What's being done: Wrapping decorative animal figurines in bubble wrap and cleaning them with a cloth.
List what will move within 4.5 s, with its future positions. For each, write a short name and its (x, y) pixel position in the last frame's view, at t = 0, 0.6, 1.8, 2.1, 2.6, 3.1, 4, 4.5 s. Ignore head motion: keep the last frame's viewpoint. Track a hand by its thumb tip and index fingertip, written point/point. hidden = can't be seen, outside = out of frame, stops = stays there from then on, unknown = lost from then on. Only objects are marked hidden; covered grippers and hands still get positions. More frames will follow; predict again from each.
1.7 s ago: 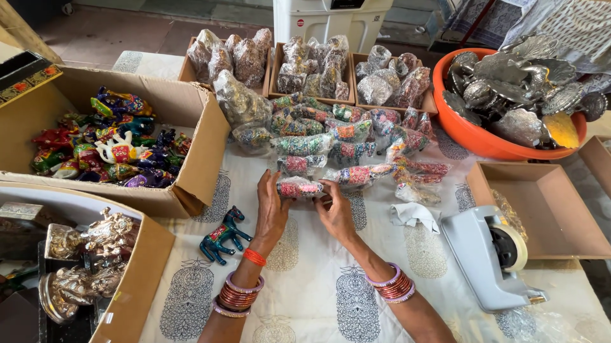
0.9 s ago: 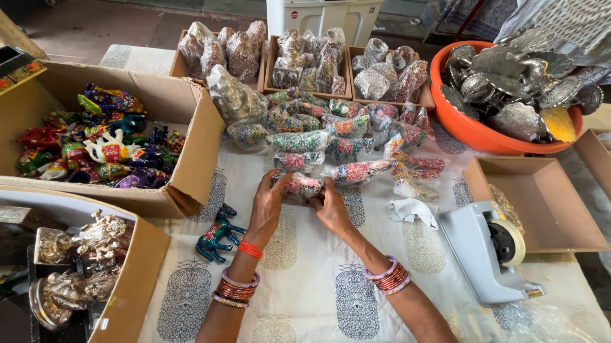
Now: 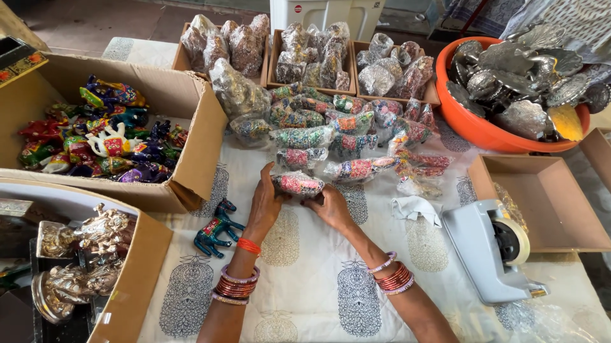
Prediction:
bubble-wrapped pink and black animal figurine: (297, 185) (299, 186) (300, 188) (300, 190) (315, 179) (313, 181) (312, 185) (307, 192)
left hand: (280, 196)/(271, 162) (286, 198)/(278, 171) (291, 198)/(284, 179) (293, 203)/(286, 185) (288, 197)/(285, 176) (291, 192)/(293, 185) (290, 190)/(290, 189) (288, 192)/(288, 189)
right hand: (305, 205)/(312, 193) (306, 203)/(311, 195) (304, 204)/(310, 197) (308, 205)/(312, 201) (316, 197)/(316, 189) (309, 196)/(311, 186) (306, 199)/(309, 188) (307, 202)/(314, 196)

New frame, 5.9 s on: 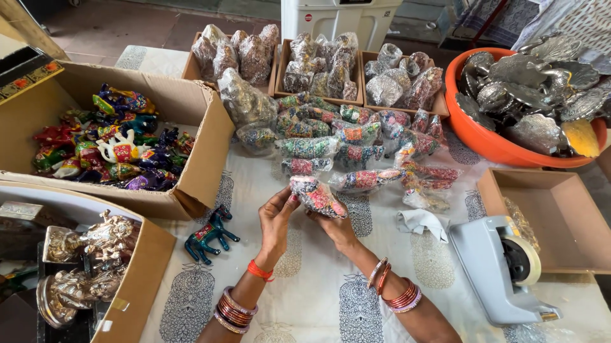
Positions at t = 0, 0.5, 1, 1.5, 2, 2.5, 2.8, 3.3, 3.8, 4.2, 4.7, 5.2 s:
bubble-wrapped pink and black animal figurine: (318, 197) (310, 204) (310, 202) (309, 201) (312, 199) (314, 200) (324, 191) (324, 190) (321, 188) (319, 190) (305, 191) (306, 194)
left hand: (294, 197)/(294, 185) (282, 195)/(284, 196) (284, 194)/(285, 189) (283, 193)/(283, 190) (285, 195)/(297, 200) (289, 196)/(298, 201) (294, 202)/(304, 202) (303, 209)/(310, 205) (306, 210)/(309, 202) (299, 207)/(303, 197) (281, 188)/(279, 175) (287, 193)/(279, 175)

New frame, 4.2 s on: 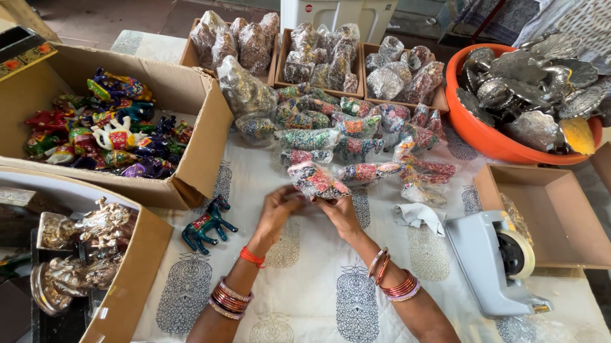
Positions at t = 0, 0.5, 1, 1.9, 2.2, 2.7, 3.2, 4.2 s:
bubble-wrapped pink and black animal figurine: (318, 181) (304, 181) stops
teal painted horse figurine: (207, 225) (207, 225) (207, 225) (207, 225) (207, 225) (207, 225) (207, 225) (317, 253)
left hand: (298, 197)/(302, 187) (280, 178)/(278, 165) (286, 183)/(278, 166) (281, 191)/(282, 170) (288, 194)/(283, 168) (277, 178)/(239, 155) (258, 257)/(220, 242) (303, 247)/(308, 252)
right hand: (312, 199)/(315, 186) (314, 196)/(315, 184) (312, 199)/(319, 192) (310, 195)/(317, 194) (312, 197)/(317, 188) (338, 224)/(349, 195) (391, 316)/(393, 274) (383, 277)/(386, 227)

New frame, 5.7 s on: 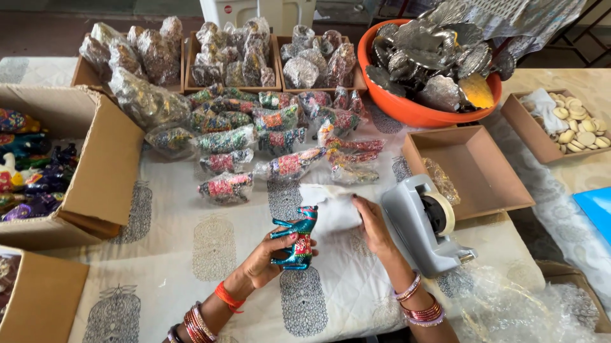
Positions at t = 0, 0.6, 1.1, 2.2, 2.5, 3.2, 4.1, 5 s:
teal painted horse figurine: (296, 240) (291, 229) (292, 234) (281, 230) (303, 247) (275, 231) (278, 222) (293, 226)
white cleaning cloth: (332, 210) (310, 225) (293, 209) (290, 217) (309, 211) (287, 217) (296, 225) (307, 228)
left hand: (293, 235)/(305, 228) (299, 234)/(302, 218) (294, 248)/(292, 217) (290, 242)/(289, 215) (299, 250)/(302, 223) (288, 234)/(284, 214) (283, 229)/(273, 204) (294, 240)/(290, 215)
right hand: (353, 204)/(346, 203) (314, 256)/(310, 236) (299, 240)/(305, 204) (302, 244)/(303, 211) (309, 234)/(308, 204) (294, 248)/(291, 216) (299, 246)/(302, 214) (313, 250)/(313, 214)

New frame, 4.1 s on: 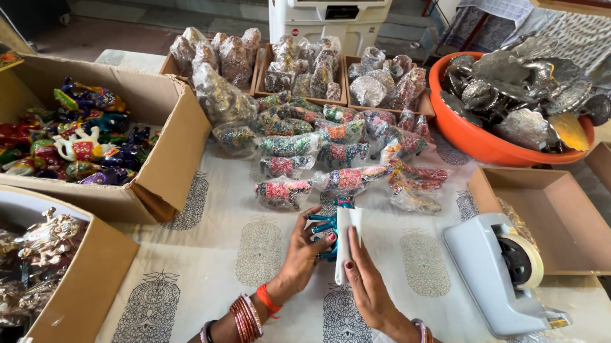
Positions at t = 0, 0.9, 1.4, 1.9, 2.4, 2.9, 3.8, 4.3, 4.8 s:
teal painted horse figurine: (330, 232) (347, 239) (346, 244) (342, 241) (337, 239) (339, 232) (356, 243) (357, 242) (356, 249)
white cleaning cloth: (347, 240) (358, 245) (357, 250) (352, 257) (350, 252) (351, 264) (373, 250) (375, 253) (370, 262)
left hand: (336, 240)/(327, 213) (348, 254)/(345, 227) (349, 255)/(348, 232) (346, 249)/(347, 230) (345, 249)/(345, 229) (346, 240)/(344, 221) (358, 255)/(356, 229) (357, 256)/(357, 230) (358, 263)/(355, 234)
right hand: (353, 261)/(358, 228) (371, 267)/(369, 230) (367, 275)/(361, 237) (362, 286)/(361, 240) (359, 286)/(355, 240) (359, 270)/(347, 253) (387, 251)/(373, 221) (385, 262)/(375, 225) (384, 257)/(369, 235)

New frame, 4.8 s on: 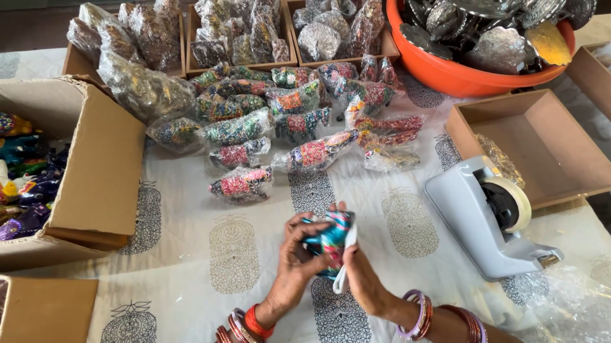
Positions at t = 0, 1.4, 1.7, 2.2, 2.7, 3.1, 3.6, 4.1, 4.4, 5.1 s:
teal painted horse figurine: (329, 242) (319, 250) (301, 221) (305, 230) (314, 243) (335, 250) (324, 236) (326, 242) (316, 260) (297, 209)
white cleaning cloth: (347, 252) (369, 218) (317, 245) (316, 245) (324, 239) (345, 214) (341, 205) (341, 200) (321, 228) (313, 233)
left hand: (335, 257)/(326, 226) (321, 252)/(316, 224) (302, 243)/(317, 229) (306, 240)/(313, 227) (312, 243)/(317, 233) (326, 246)/(337, 238) (311, 230)/(316, 219) (315, 230)/(324, 221) (311, 225)/(317, 216) (298, 210)/(307, 208)
right hand: (360, 247)/(343, 220) (405, 220)/(393, 190) (311, 297)/(310, 248) (324, 282)/(316, 234) (331, 279)/(324, 234) (344, 263)/(352, 213) (335, 267)/(337, 207) (338, 273)/(348, 202) (323, 297)/(324, 227) (317, 284)/(325, 223)

